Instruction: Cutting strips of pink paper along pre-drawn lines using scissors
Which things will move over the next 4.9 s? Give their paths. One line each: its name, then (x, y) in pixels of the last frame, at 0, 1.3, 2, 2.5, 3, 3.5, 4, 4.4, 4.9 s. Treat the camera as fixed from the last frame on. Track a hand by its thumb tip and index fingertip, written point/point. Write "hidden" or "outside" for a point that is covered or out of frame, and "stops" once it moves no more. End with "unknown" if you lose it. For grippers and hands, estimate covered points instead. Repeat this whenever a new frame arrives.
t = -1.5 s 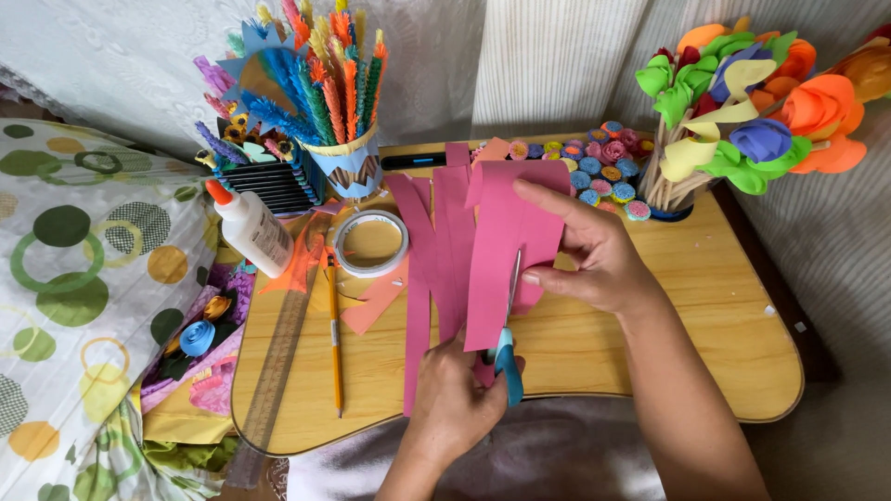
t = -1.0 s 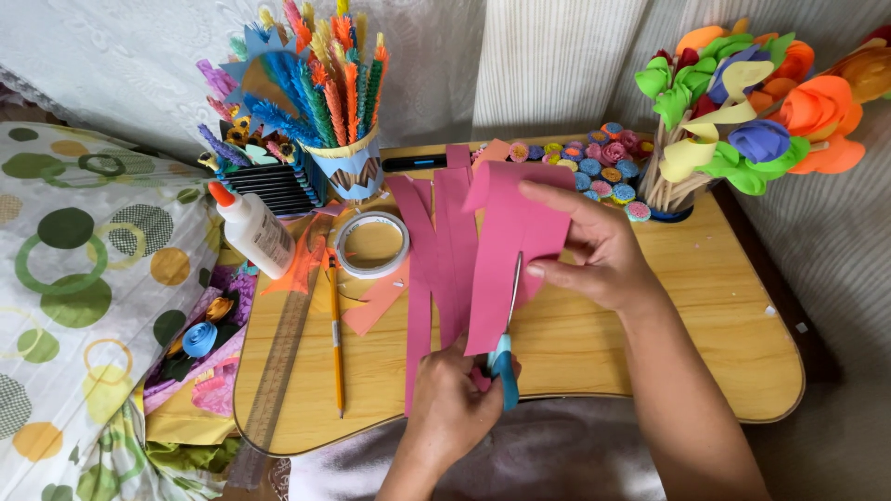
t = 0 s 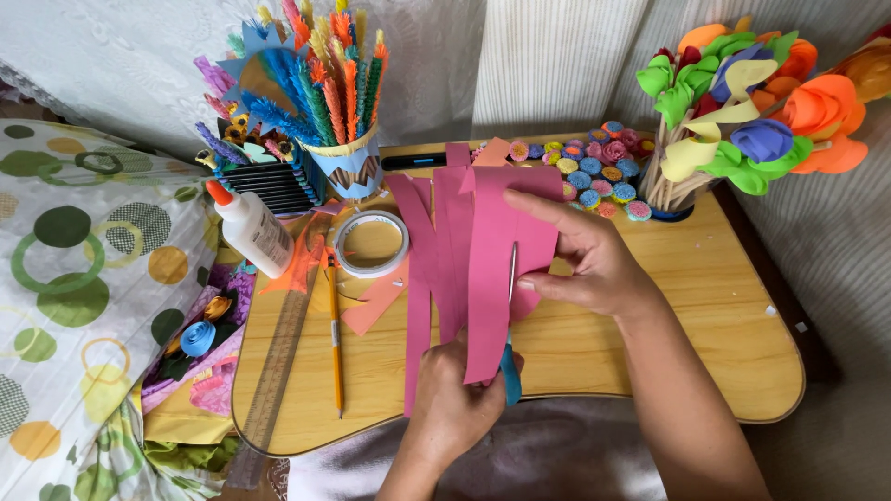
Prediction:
blue-handled scissors: (508, 338) (512, 302) (511, 294) (515, 290) (508, 294) (506, 292) (504, 298) (504, 299) (507, 304)
left hand: (505, 363)/(497, 363) (503, 371)/(500, 352) (499, 380)/(501, 339) (494, 385)/(507, 346) (496, 374)/(494, 343) (503, 374)/(485, 368) (475, 379)/(490, 347) (485, 385)/(481, 365) (493, 387)/(488, 371)
right hand: (519, 285)/(512, 198) (525, 274)/(520, 195) (519, 284)/(513, 198) (526, 269)/(522, 194) (518, 279)/(510, 198) (515, 280)/(508, 200) (519, 274)/(512, 204) (519, 275)/(512, 204) (526, 264)/(525, 191)

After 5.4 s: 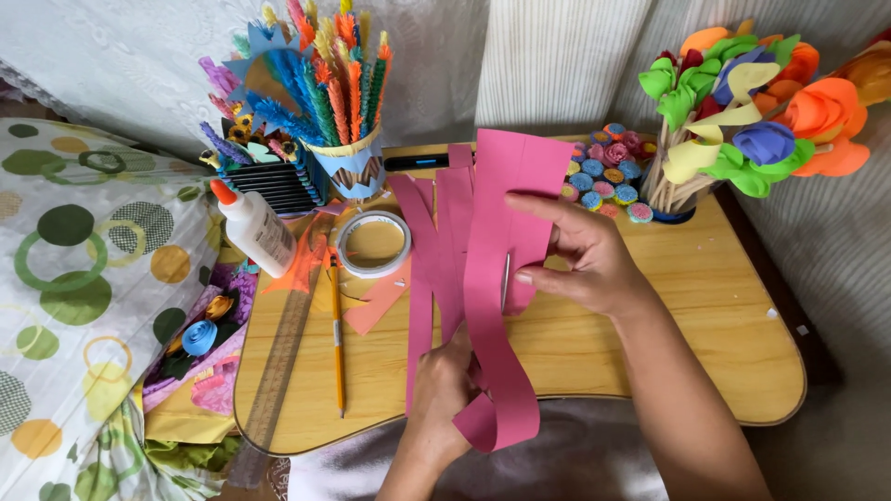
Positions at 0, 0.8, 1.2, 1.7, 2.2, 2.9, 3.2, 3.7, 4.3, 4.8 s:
blue-handled scissors: (504, 305) (506, 300) (504, 302) (504, 307) (502, 305) (501, 305) (497, 292) (498, 314) (501, 315) (498, 332)
wide pink paper sheet with drawn line: (498, 259) (496, 264) (493, 267) (493, 271) (490, 278) (489, 282) (484, 286) (483, 289) (488, 296) (480, 308)
left hand: (486, 382)/(491, 354) (507, 376)/(510, 324) (508, 364)/(499, 340) (506, 375)/(492, 360) (510, 366)/(502, 327) (505, 370)/(490, 353) (509, 351)/(488, 328) (503, 354)/(489, 328) (495, 375)/(485, 367) (503, 366)/(487, 342)
right hand: (518, 276)/(512, 202) (515, 279)/(508, 211) (514, 280)/(507, 210) (517, 270)/(513, 204) (514, 282)/(505, 216) (513, 282)/(506, 203) (506, 293)/(497, 211) (507, 291)/(496, 212) (528, 257)/(497, 246) (517, 280)/(478, 257)

